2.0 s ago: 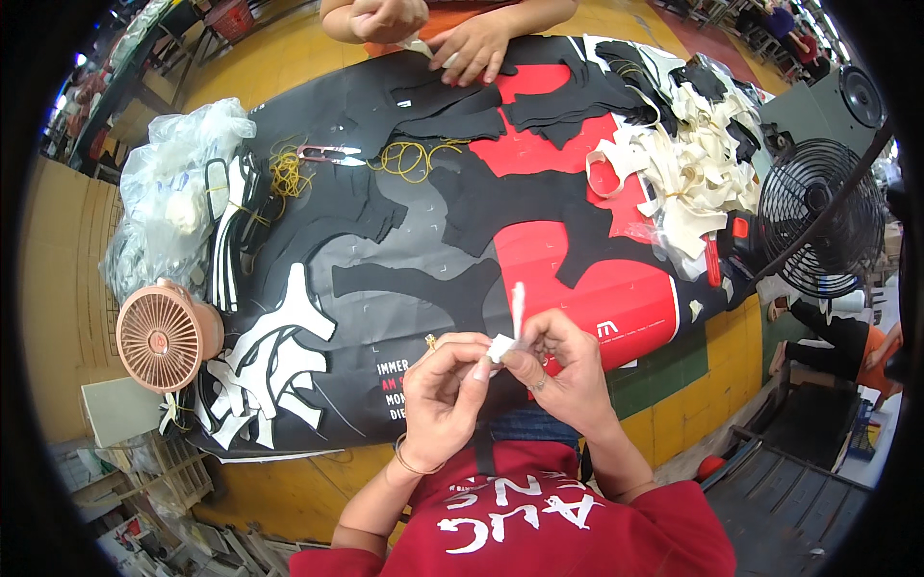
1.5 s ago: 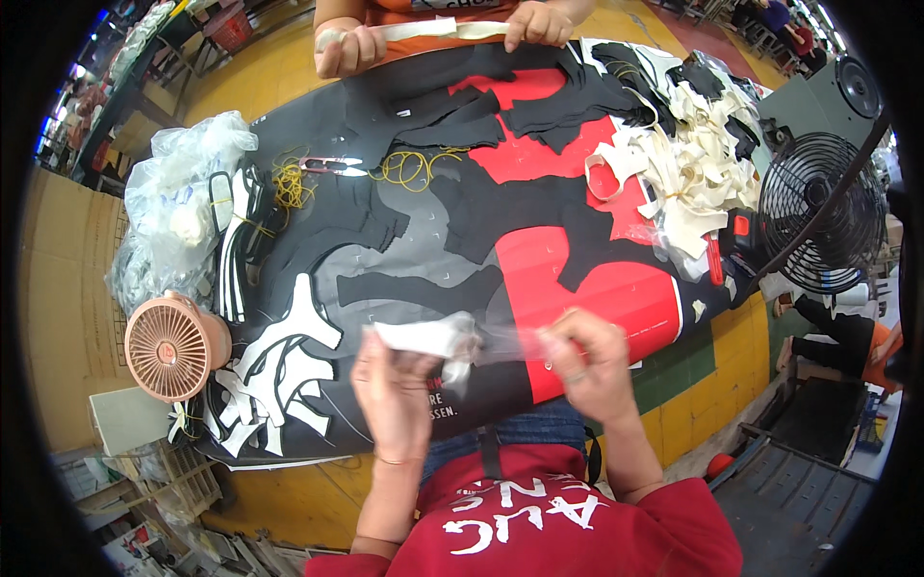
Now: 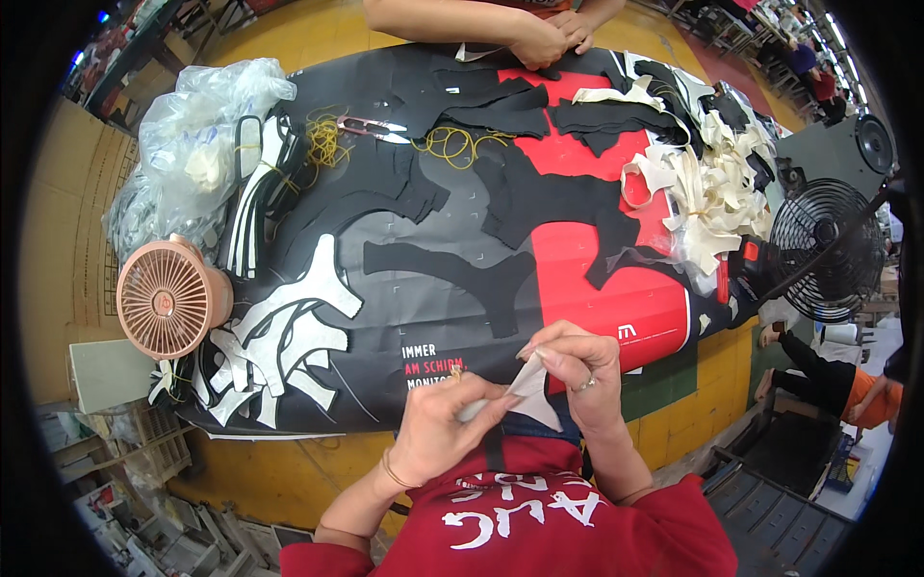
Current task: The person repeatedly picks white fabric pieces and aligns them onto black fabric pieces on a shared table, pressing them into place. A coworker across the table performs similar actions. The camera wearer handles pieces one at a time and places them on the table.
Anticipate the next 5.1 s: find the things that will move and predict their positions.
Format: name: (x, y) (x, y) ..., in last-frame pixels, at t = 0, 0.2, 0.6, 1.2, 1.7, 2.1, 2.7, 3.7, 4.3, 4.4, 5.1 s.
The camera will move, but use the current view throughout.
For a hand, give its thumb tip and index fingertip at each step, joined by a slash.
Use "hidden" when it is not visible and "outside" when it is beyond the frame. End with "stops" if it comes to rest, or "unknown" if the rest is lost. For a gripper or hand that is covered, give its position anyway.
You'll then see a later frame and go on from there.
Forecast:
white Y-shaped fabric piece: (525, 392) (522, 405) (466, 410) (539, 333) (536, 327) (535, 326) (534, 325) (542, 330) (530, 328) (530, 327) (517, 329)
black Y-shaped fabric piece: (476, 277) (476, 277) (484, 318) (528, 314) stops
left hand: (508, 399)/(500, 393) (499, 409)/(495, 403) (453, 414)/(449, 407) (519, 340)/(510, 327) (511, 327)/(497, 317) (506, 326)/(497, 315) (508, 325)/(498, 316) (513, 328)/(500, 318) (511, 327)/(499, 312) (495, 333)/(485, 318) (462, 330)/(448, 320)
right hand: (535, 357)/(523, 355) (565, 315)/(543, 306) (504, 362)/(504, 314) (557, 340)/(573, 332) (558, 332)/(557, 317) (556, 331)/(555, 309) (551, 336)/(552, 310) (582, 349)/(594, 319) (514, 352)/(543, 293) (513, 351)/(533, 295) (516, 351)/(529, 298)

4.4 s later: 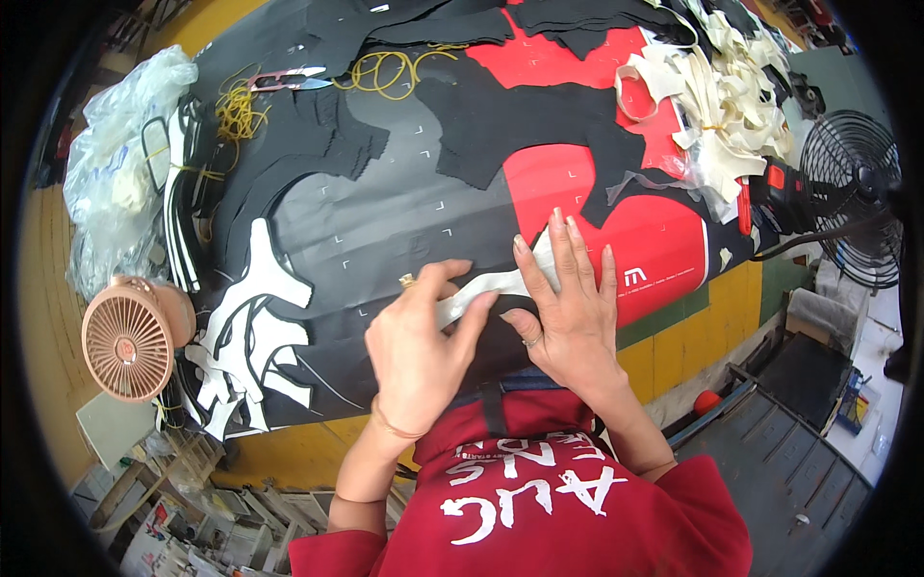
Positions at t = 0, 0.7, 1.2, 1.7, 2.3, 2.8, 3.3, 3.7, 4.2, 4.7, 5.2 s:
white Y-shaped fabric piece: (517, 281) (502, 284) (516, 281) (517, 282) (522, 282) (495, 282) (497, 281) (501, 311) (263, 302) stops
black Y-shaped fabric piece: (505, 268) (505, 268) (505, 268) (505, 268) (505, 268) (505, 268) (499, 285) (494, 298) hidden hidden hidden
white Y-shaped fabric piece: (654, 78) (654, 78) (654, 78) (654, 78) (654, 78) (654, 78) (654, 78) (654, 78) (654, 78) (654, 78) (648, 200)
left hand: (474, 295)/(459, 278) (436, 295)/(417, 285) (414, 319)/(396, 294) (398, 317)/(379, 302) (387, 349)/(372, 325) (435, 365)/(391, 315) (487, 313)/(454, 250) (457, 328)/(446, 320) (275, 299)/(235, 271) (638, 144)/(621, 110) (555, 229)/(617, 204)
right hand: (500, 313)/(518, 238) (504, 309)/(514, 242) (445, 374)/(451, 287) (449, 370)/(445, 295) (446, 364)/(433, 299) (496, 326)/(516, 254) (492, 323)/(528, 232) (552, 280)/(551, 254) unknown

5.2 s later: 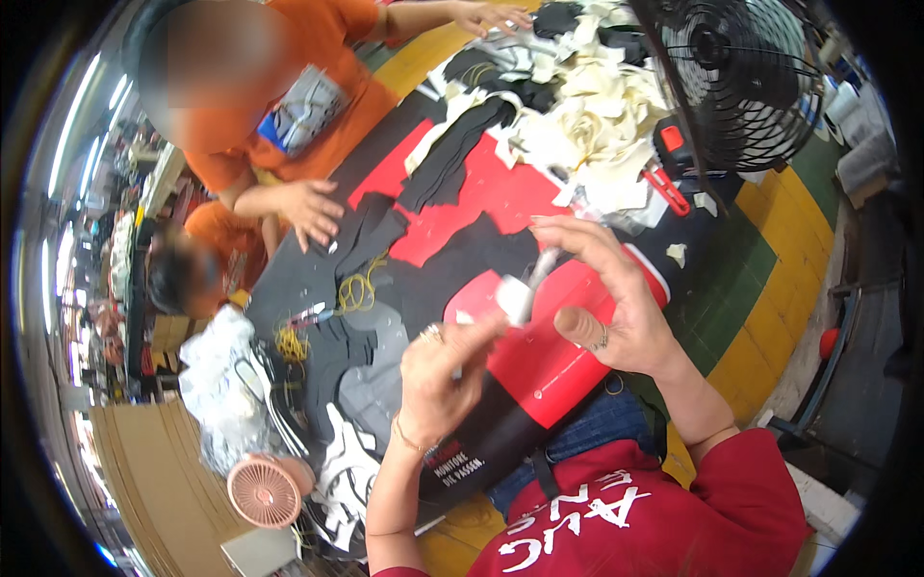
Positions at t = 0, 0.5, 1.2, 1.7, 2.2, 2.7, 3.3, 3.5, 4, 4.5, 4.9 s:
white Y-shaped fabric piece: (520, 291) (500, 416) (477, 462) (444, 451) (443, 460) (400, 478) (421, 444) (448, 469) (514, 443) (475, 417) (447, 389)
black Y-shaped fabric piece: hidden (460, 269) (460, 269) (460, 269) (460, 269) (468, 356) (457, 353) stops
clear plastic backing film: (543, 261) (543, 261) (543, 261) (543, 261) (543, 261) (543, 261) (558, 240) hidden hidden hidden hidden
left hand: (479, 346)/(495, 312) (494, 447)/(496, 426) (470, 435)/(462, 388) (449, 432)/(470, 388) (449, 438)/(473, 397) (407, 462)/(421, 416) (419, 421)/(436, 375) (437, 465)/(441, 390) (520, 442)/(477, 407) (490, 435)/(461, 420) (489, 435)/(461, 421)
right hand: (541, 334)/(535, 254) (478, 397)/(474, 384) (503, 416)/(466, 386) (555, 272)/(553, 247) (583, 190)/(555, 157) (476, 426)/(457, 385) (567, 275)/(564, 237) (477, 449)/(458, 408) (526, 428)/(529, 420) (480, 428)/(474, 409) (437, 396)/(439, 382)

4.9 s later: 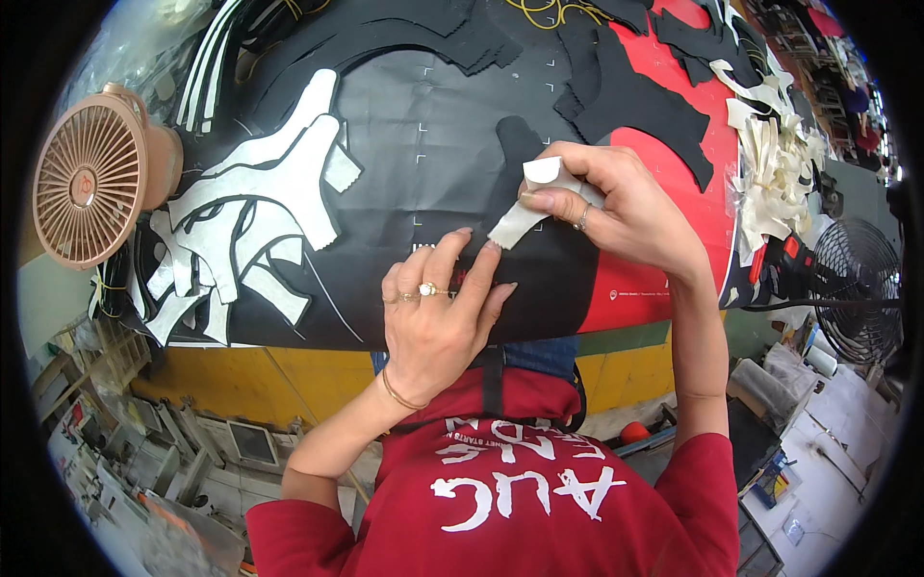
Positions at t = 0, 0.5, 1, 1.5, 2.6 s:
white Y-shaped fabric piece: (537, 202) (535, 197) (530, 195) (530, 183) (529, 180)
left hand: (496, 288)/(490, 248) (490, 288)/(493, 245) (507, 291)/(500, 235) (498, 291)/(499, 233) (488, 185)/(518, 135)
right hand: (530, 200)/(534, 185) (528, 192)/(531, 177) (525, 190)/(527, 173) (537, 181)/(544, 144) (535, 177)/(544, 109)

